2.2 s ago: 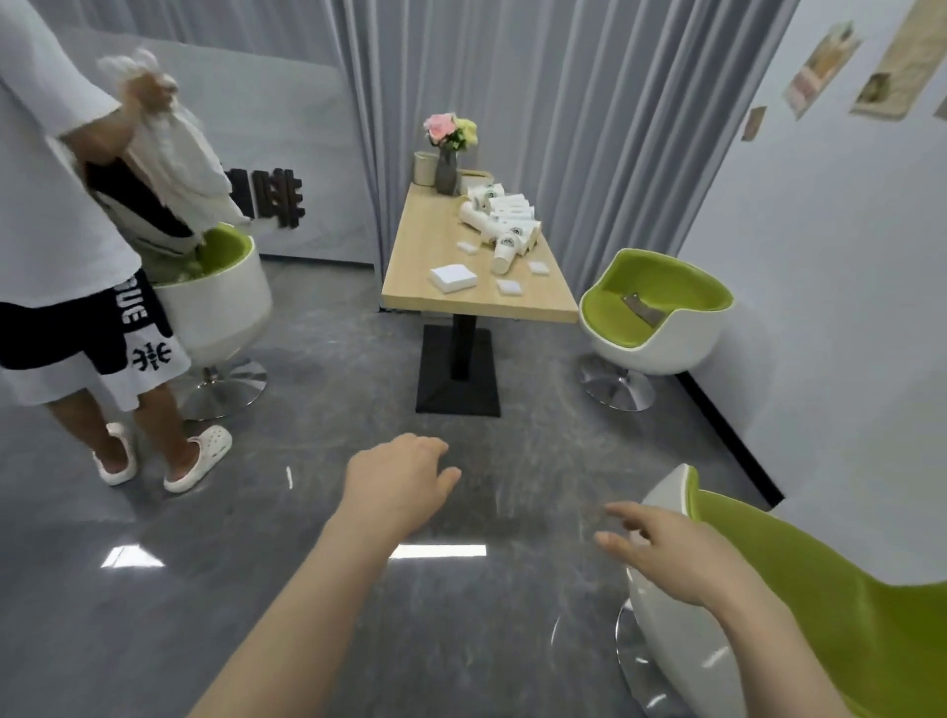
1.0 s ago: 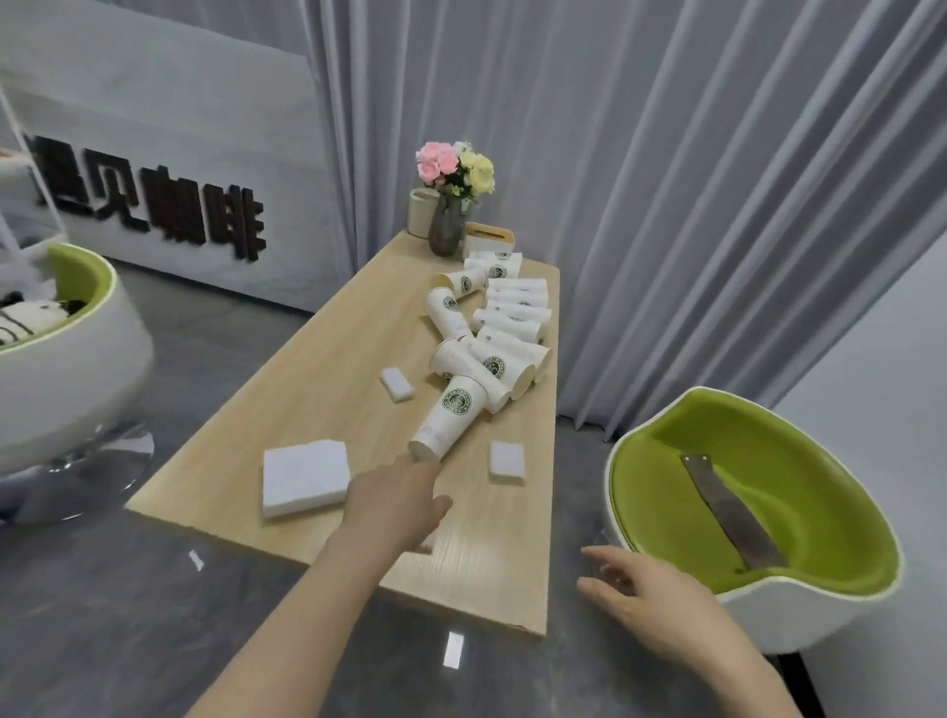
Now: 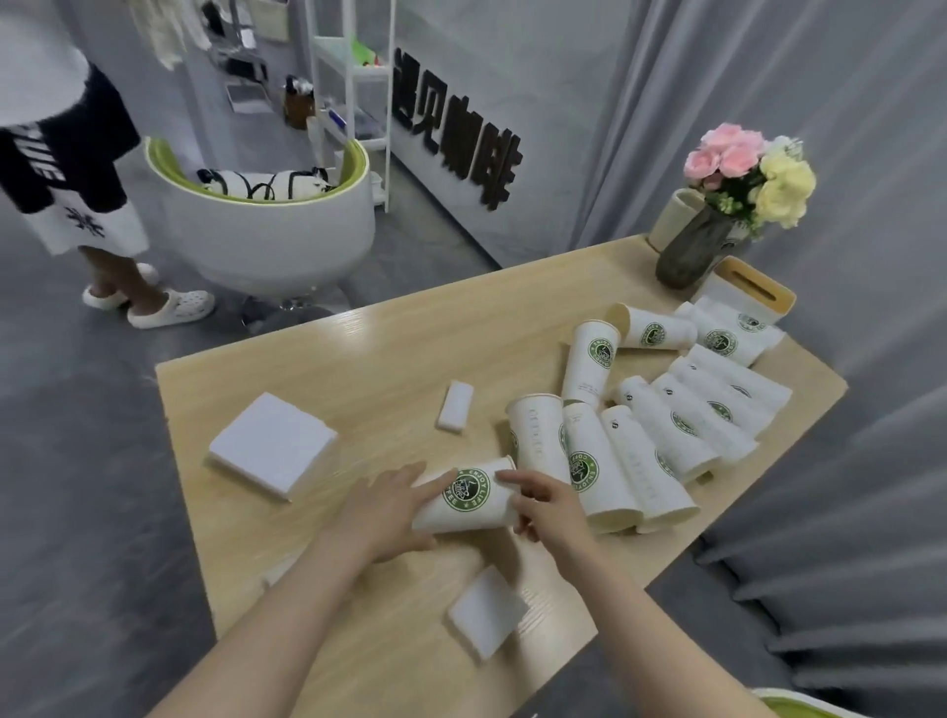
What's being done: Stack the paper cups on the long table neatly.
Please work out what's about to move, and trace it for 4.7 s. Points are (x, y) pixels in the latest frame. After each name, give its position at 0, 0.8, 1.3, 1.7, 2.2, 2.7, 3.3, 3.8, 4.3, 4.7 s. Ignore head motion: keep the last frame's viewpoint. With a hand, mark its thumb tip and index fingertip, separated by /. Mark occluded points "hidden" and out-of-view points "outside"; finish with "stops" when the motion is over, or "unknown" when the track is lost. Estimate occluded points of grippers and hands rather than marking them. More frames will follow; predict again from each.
white paper cup with green logo: (456, 499) (410, 484) (450, 483) (444, 462) (469, 447) (536, 437) (533, 477) (487, 514) (454, 514) (439, 500)
white paper cup with green logo: (540, 438) (540, 438) (548, 463) (535, 388) (556, 381) (590, 402) hidden hidden hidden hidden
white paper cup with green logo: (596, 466) (596, 466) (596, 466) (596, 466) (596, 466) (596, 466) (596, 466) (596, 466) (576, 475) (578, 465)
left hand: (438, 536)/(456, 463) (445, 496)/(415, 400) (487, 488)/(446, 409) (485, 469)/(450, 384) (507, 458)/(487, 367) (581, 445)/(559, 359) (576, 487)/(566, 398) (530, 529)/(517, 438) (497, 531)/(486, 432) (488, 515)/(495, 421)
right hand: (519, 508)/(499, 482) (536, 401)/(517, 376) (539, 402)/(522, 403) (567, 358)/(548, 338) (585, 356)/(565, 332) (587, 398)/(554, 370) (622, 454)/(597, 425) (614, 535)/(609, 495) (609, 509)/(609, 481) (654, 480)/(647, 443)

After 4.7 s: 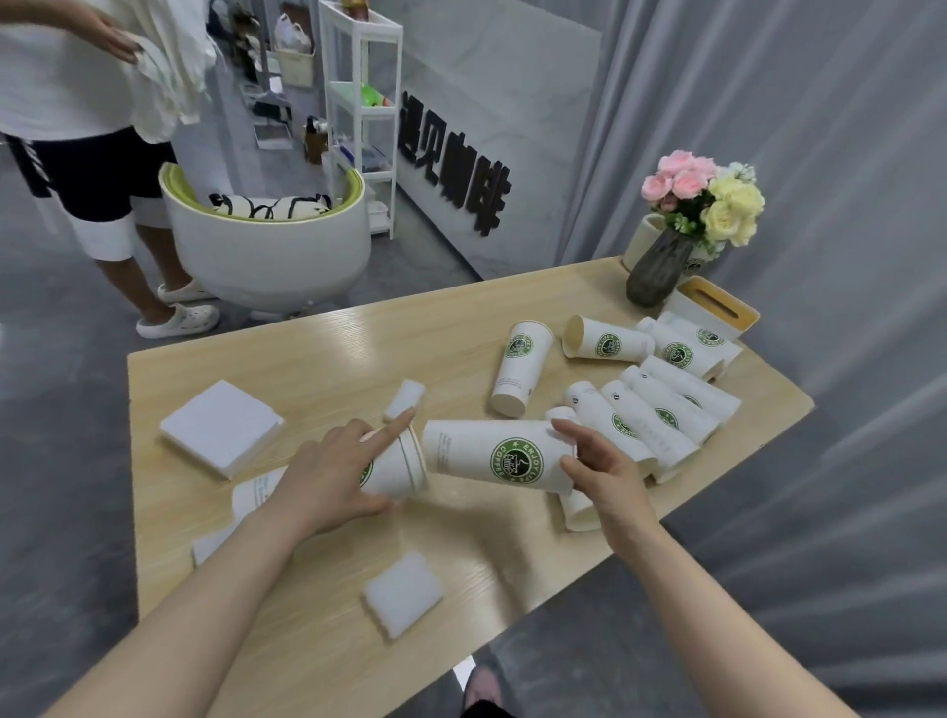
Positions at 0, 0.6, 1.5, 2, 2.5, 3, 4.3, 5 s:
white paper cup with green logo: (352, 474) (384, 442) (357, 387) (365, 416) (375, 461) (438, 481) (437, 475) (448, 485)
white paper cup with green logo: (500, 453) (466, 419) hidden hidden hidden hidden hidden hidden
white paper cup with green logo: (521, 366) (521, 366) (463, 364) (491, 341) (499, 398) (517, 452) hidden hidden
white paper cup with green logo: (577, 500) (577, 500) (577, 500) (577, 500) (577, 500) (577, 500) (572, 473) (568, 462)
left hand: (397, 490)/(404, 397) (453, 452)/(446, 362) (410, 383)/(383, 319) (418, 416)/(390, 344) (436, 470)/(414, 384) (498, 500)/(490, 401) (490, 501)/(487, 403) (510, 515)/(512, 412)
right hand: (558, 463)/(552, 426) (467, 414)/(459, 379) (476, 329)/(460, 317) (526, 319)/(514, 296) (550, 379)/(534, 349) (533, 458)/(520, 421) (604, 501)/(611, 479) (616, 461)/(605, 433)

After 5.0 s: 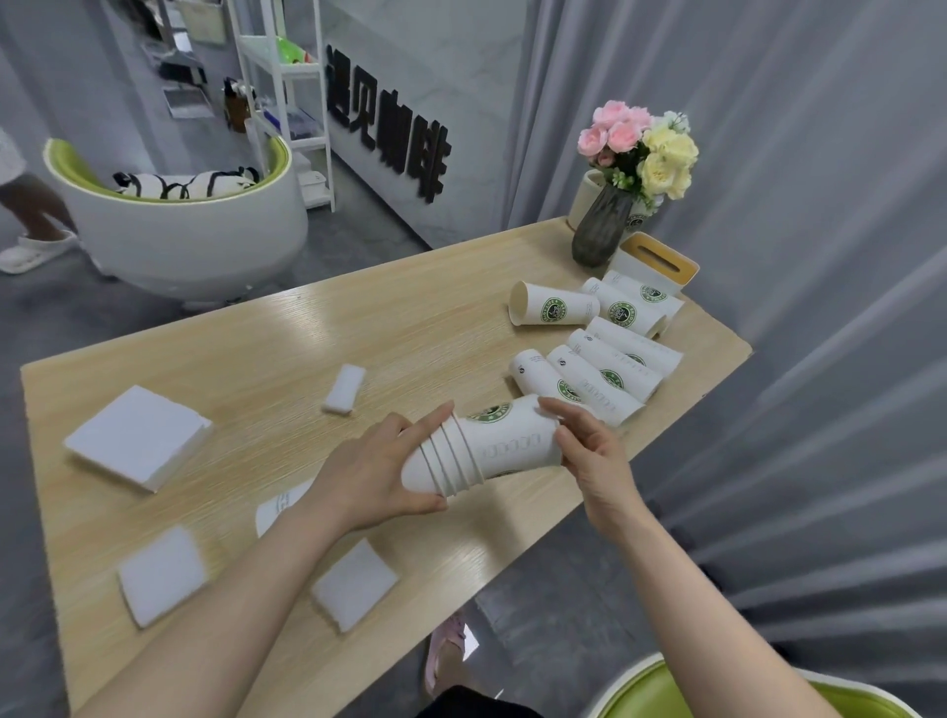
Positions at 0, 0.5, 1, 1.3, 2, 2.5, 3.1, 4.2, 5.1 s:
white paper cup with green logo: (382, 477) (401, 478) (414, 440) (416, 432) (406, 429) (407, 445) (444, 465) (478, 411) (478, 410)
white paper cup with green logo: (511, 435) (480, 449) hidden hidden hidden hidden hidden hidden hidden
white paper cup with green logo: (545, 382) (545, 382) (549, 398) (547, 398) (544, 379) (519, 395) (516, 428) hidden hidden
white paper cup with green logo: (595, 385) (595, 385) (595, 385) (595, 385) (595, 385) (595, 385) (595, 385) (597, 379) (588, 364)
left hand: (450, 499)/(443, 394) (479, 492)/(473, 389) (480, 452)/(465, 359) (482, 447)/(465, 355) (475, 438)/(456, 344) (480, 458)/(466, 356) (507, 489)/(498, 385) (533, 429)/(516, 342) (531, 427)/(514, 337)
right hand: (554, 431)/(541, 405) (489, 442)/(477, 418) (565, 419)/(575, 403) (567, 419)/(572, 401) (605, 377)/(602, 355) (562, 379)/(552, 353) (563, 424)/(587, 384) (637, 384)/(645, 355) (643, 349)/(636, 322)

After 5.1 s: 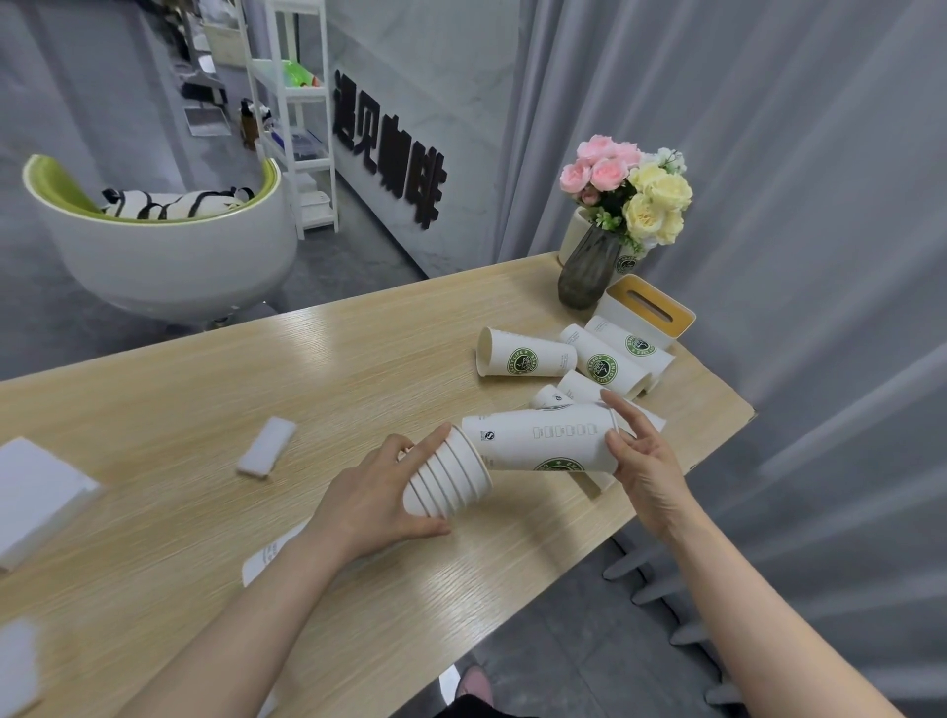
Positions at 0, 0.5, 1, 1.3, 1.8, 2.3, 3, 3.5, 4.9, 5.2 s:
white paper cup with green logo: (385, 503) (405, 501) (446, 490) (468, 478) (487, 482) (464, 481) (430, 484) (464, 460) (483, 431) (468, 435)
white paper cup with green logo: (553, 398) (553, 398) (553, 398) (553, 398) (604, 426) (615, 403) (549, 413) (552, 402) hidden hidden
white paper cup with green logo: (610, 400) (610, 400) (610, 400) (610, 400) (610, 400) (610, 400) (610, 400) (610, 400) (603, 372) (576, 358)
left hand: (454, 524)/(438, 415) (477, 524)/(470, 419) (510, 515)/(497, 411) (525, 500)/(505, 400) (540, 495)/(508, 401) (520, 492)/(487, 398) (488, 507)/(466, 401) (515, 485)/(490, 387) (526, 453)/(493, 364) (513, 452)/(476, 361)
right hand: (602, 432)/(598, 395) (572, 436)/(562, 401) (534, 451)/(529, 415) (609, 465)/(629, 442) (609, 460)/(613, 436) (647, 401)/(647, 381) (565, 410)/(553, 390) (545, 420)/(537, 388) (655, 366)/(649, 344) (631, 346)/(621, 323)

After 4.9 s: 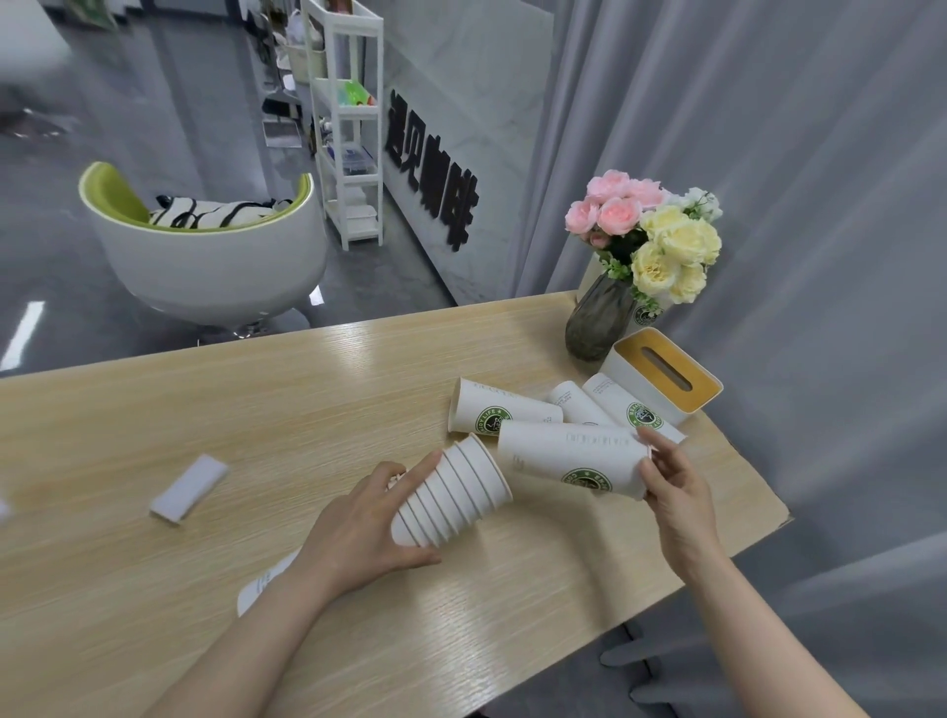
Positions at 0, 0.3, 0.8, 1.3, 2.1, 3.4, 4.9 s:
white paper cup with green logo: (394, 521) (372, 525) (330, 533) (314, 541) (302, 541) (323, 532) (423, 512)
white paper cup with green logo: (574, 456) (539, 437) (470, 426) (387, 451) hidden hidden hidden
white paper cup with green logo: (503, 409) (503, 409) (503, 409) (503, 409) (502, 428) (497, 395) hidden
left hand: (445, 555)/(423, 438) (429, 551)/(398, 435) (398, 549)/(353, 437) (384, 553)/(330, 446) (371, 545)/(305, 450) (387, 546)/(344, 439) (467, 533)/(443, 437)
right hand: (639, 460)/(635, 431) (607, 432)/(598, 402) (525, 403)/(509, 378) (410, 458)/(387, 430) (468, 405)/(428, 416) (542, 360)/(529, 327) (596, 464)/(607, 443)

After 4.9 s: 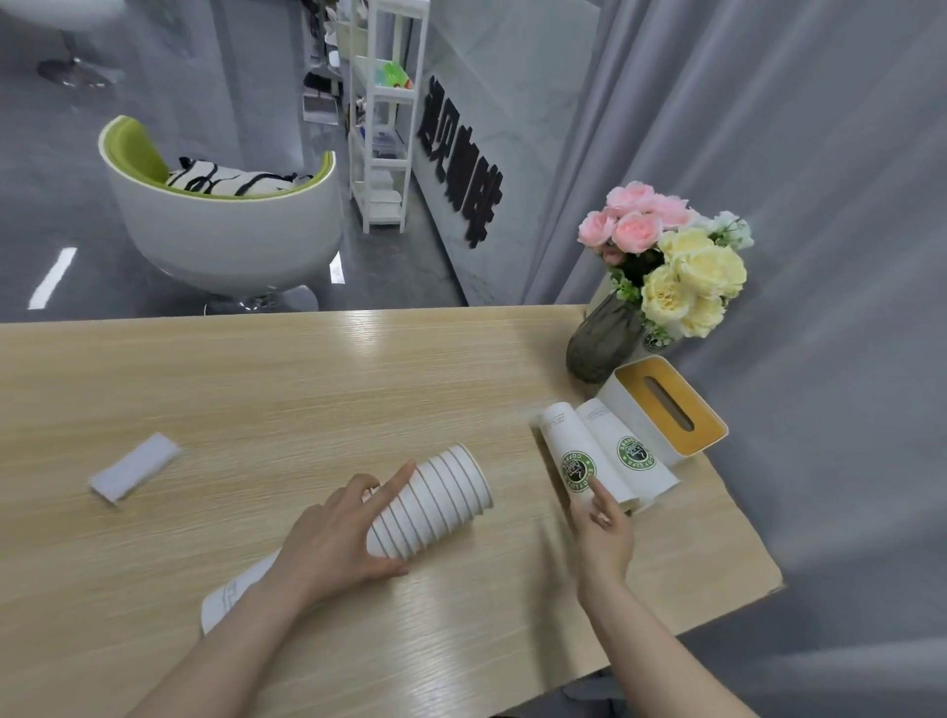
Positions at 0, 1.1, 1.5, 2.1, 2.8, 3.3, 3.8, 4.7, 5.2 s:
white paper cup with green logo: (367, 533) (378, 524) (379, 524) (389, 529) (429, 510) (430, 507) (403, 509) (264, 525) (249, 493)
white paper cup with green logo: (582, 456) (582, 466) (575, 470) (532, 474) hidden hidden hidden hidden hidden
white paper cup with green logo: (629, 450) (629, 450) (629, 450) (629, 450) (629, 450) (647, 452) (616, 432) (422, 410) (350, 399)
left hand: (414, 561)/(402, 452) (423, 561)/(415, 444) (426, 565)/(422, 449) (439, 564)/(433, 450) (464, 549)/(455, 439) (465, 542)/(451, 434) (439, 544)/(423, 431) (319, 555)/(288, 436) (307, 537)/(275, 416)
right hand: (571, 500)/(587, 478) (627, 501)/(633, 469) (637, 469)/(634, 444) (552, 477)/(542, 450) (645, 487)/(656, 471) (648, 489)/(653, 466) (653, 444)/(654, 415) (480, 391)/(467, 359) (397, 398)/(388, 364)

